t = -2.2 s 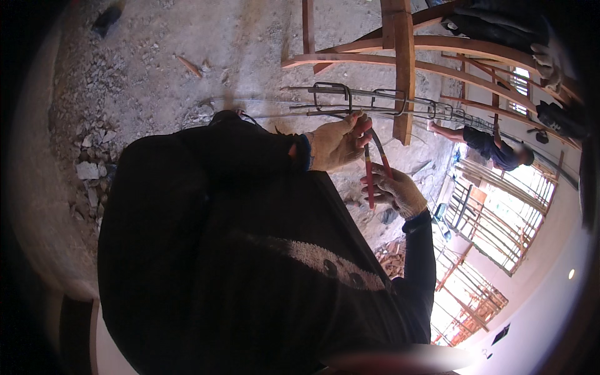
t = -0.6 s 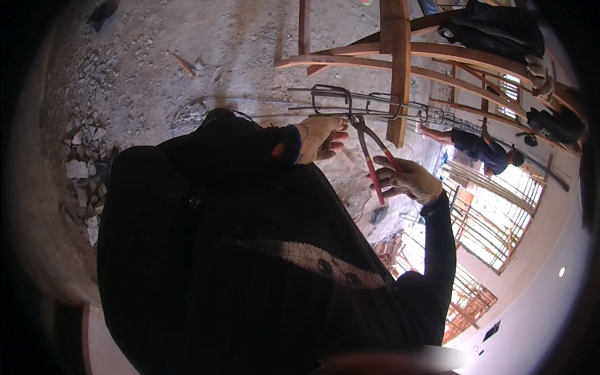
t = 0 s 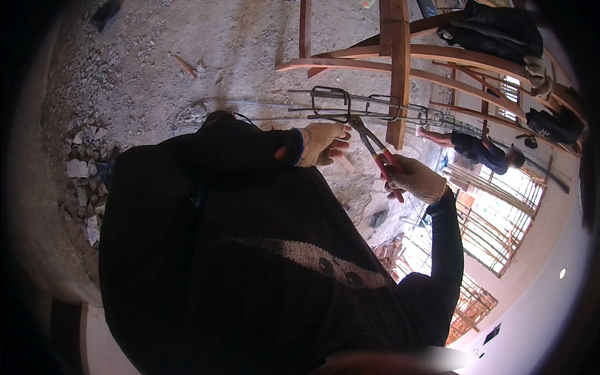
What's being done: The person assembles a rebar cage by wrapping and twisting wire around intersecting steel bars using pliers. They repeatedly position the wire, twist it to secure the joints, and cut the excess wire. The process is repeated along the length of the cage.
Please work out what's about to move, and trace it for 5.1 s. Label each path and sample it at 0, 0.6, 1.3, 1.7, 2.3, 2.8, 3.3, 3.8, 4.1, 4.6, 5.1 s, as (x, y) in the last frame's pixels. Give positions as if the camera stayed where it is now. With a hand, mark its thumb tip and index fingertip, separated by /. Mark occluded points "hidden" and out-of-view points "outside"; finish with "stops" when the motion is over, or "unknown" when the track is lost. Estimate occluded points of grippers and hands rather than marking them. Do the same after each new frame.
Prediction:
red-handled pliers: (374, 153) (374, 155) (372, 156) (362, 151) (357, 162) (343, 164) (338, 160) (337, 156) (337, 154) (321, 156) (330, 151)
thin tie wire: hidden hidden (401, 154) (395, 163) hidden hidden hidden (287, 224) (272, 164) (242, 139) (256, 164)
left hand: (346, 129)/(350, 138) (373, 141)/(374, 158) (381, 138)/(373, 157) (372, 138)/(367, 155) (369, 144)/(358, 164) (360, 152)/(342, 164) (349, 140)/(336, 151) (348, 157)/(329, 156) (349, 157)/(325, 165) (332, 160)/(315, 172) (339, 158)/(328, 165)
right hand: (388, 176)/(380, 163) (383, 178)/(377, 170) (382, 175)/(369, 179) (380, 167)/(374, 168) (362, 176)/(353, 173) (344, 180)/(339, 185) (352, 162)/(349, 173) (336, 155)/(342, 171) (329, 154)/(333, 166) (320, 158)/(309, 156) (325, 150)/(317, 156)

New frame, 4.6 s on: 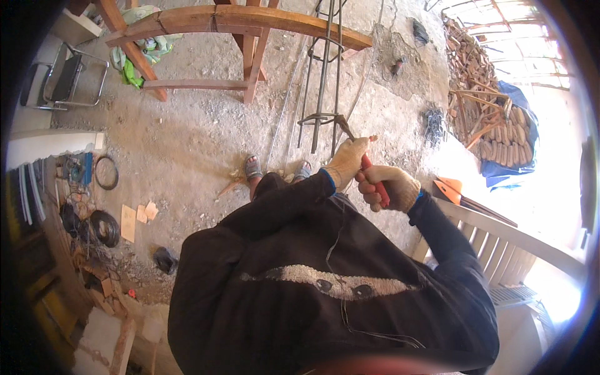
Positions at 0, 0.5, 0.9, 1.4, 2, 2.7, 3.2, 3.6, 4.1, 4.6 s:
red-handled pliers: (363, 157) (362, 151) (364, 148) (362, 156) (362, 156) (366, 149) (389, 143) (410, 135) (390, 138) (347, 150)
thin tie wire: (337, 230) (355, 223) (353, 224) (350, 225) hidden hidden hidden hidden (423, 153) (440, 164)
left hand: (367, 140)/(371, 155) (368, 140)/(370, 145) (373, 137)/(376, 145) (363, 145)/(369, 153) (361, 144)/(365, 143) (376, 139)/(377, 142) (394, 150)/(396, 132) (394, 123)/(396, 104) (383, 102)/(400, 103) (354, 135)/(352, 125)
right hand: (366, 175)/(361, 181) (361, 165)/(363, 172) (367, 176)/(367, 176) (362, 171)/(360, 179) (384, 162)/(363, 168) (368, 172)/(368, 164) (381, 169)/(378, 154) (428, 183)/(419, 163) (435, 154)/(425, 149) (463, 174)/(453, 165)

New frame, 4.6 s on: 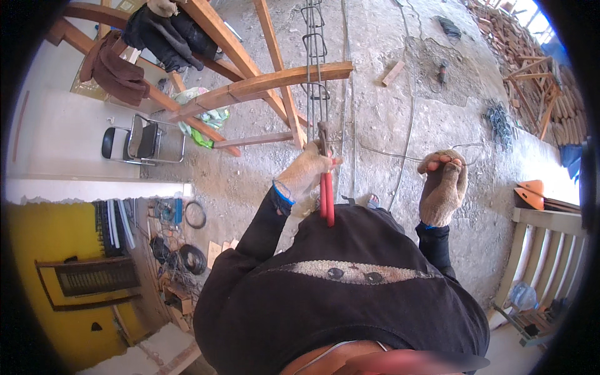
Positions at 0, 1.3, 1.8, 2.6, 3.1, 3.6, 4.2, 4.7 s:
red-handled pliers: (326, 172) (337, 61) (337, 74) stops
thin tie wire: (422, 158) hidden (458, 132) (391, 63) (380, 38) (383, 46) (398, 43) (402, 56)
left hand: (329, 157)/(331, 149) (339, 60)/(335, 59) (368, 98)/(360, 95) (365, 51)/(366, 49) (394, 51)/(389, 43) (399, 61)/(398, 57) (404, 52)/(408, 55) (409, 71)/(415, 76)
right hand: (458, 161)/(443, 154) (486, 207)/(482, 207) (479, 135)/(475, 135) (406, 77)/(406, 89) (390, 27)/(378, 23) (387, 27)/(381, 32) (390, 26)/(381, 24) (392, 22)/(385, 19)

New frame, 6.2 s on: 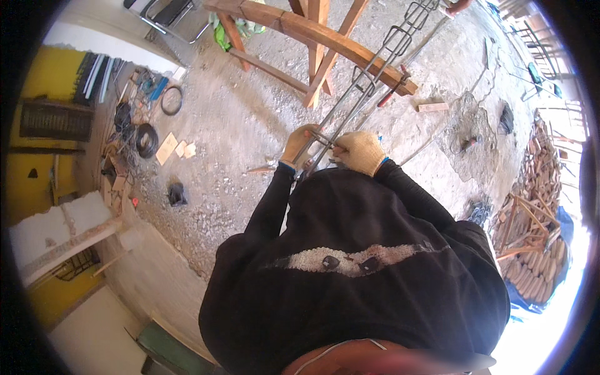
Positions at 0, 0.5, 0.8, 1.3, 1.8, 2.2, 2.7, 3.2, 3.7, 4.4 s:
thin tie wire: (328, 143) (333, 127) (320, 122) (317, 123) (334, 124) (334, 123) (329, 127) (323, 121) (325, 125) (340, 134)
left hand: (311, 132)/(318, 128) (297, 153)/(287, 132) (316, 141)/(309, 121) (312, 138)/(306, 123) (314, 141)/(298, 126) (318, 136)/(311, 127) (318, 139)/(310, 124) (315, 120)/(319, 123) (315, 123)/(318, 125) (320, 121)/(321, 123)
right hand: (337, 151)/(340, 148) (341, 116)/(335, 105) (327, 117)/(318, 108) (326, 119)/(323, 103) (350, 114)/(342, 113) (352, 119)/(350, 113) (344, 124)/(340, 116) (328, 122)/(331, 118) (333, 131)/(337, 116) (342, 151)/(347, 153)

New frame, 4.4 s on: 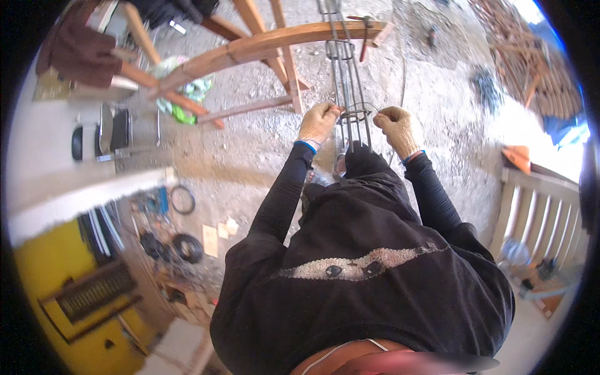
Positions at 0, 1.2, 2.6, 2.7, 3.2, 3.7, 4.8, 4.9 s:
thin tie wire: (361, 106) (316, 146) (345, 124) (345, 125) (341, 133) (336, 126) (339, 121) (339, 121)
left hand: (337, 109)/(337, 111) (334, 138)/(346, 139) (346, 126)/(360, 109) (343, 128)/(358, 116) (351, 118)/(354, 113) (340, 120)/(343, 115) (336, 112)/(343, 114) (337, 111)/(346, 110)
right hand: (376, 118)/(379, 117) (299, 147)/(302, 147) (345, 127)/(349, 124) (346, 126)/(351, 123) (330, 147)/(336, 141) (327, 135)/(332, 133) (344, 126)/(351, 123) (338, 125)/(344, 122)

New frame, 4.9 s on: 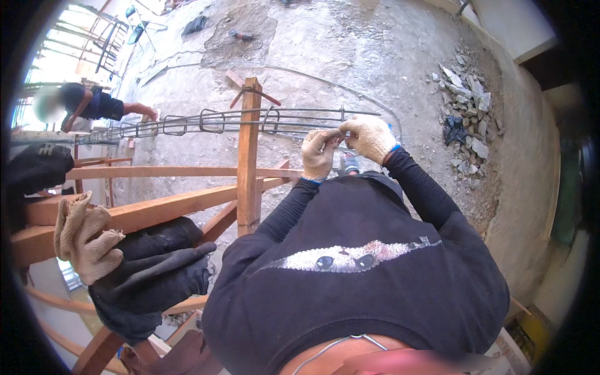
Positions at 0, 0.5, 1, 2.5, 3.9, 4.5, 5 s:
thin tie wire: (344, 138) (341, 131) (336, 120) (328, 125) (342, 127) (371, 133) (371, 140)
left hand: (333, 137)/(335, 129) (327, 127)/(325, 121) (326, 114)/(324, 108) (329, 120)/(332, 118) (319, 120)/(328, 118) (320, 126)/(325, 128) (321, 142)/(329, 143)
right hand: (348, 140)/(345, 134) (352, 134)/(349, 129) (339, 128)/(346, 123) (331, 124)/(335, 123) (348, 122)/(345, 122) (348, 120)/(347, 120) (347, 110)/(348, 114)

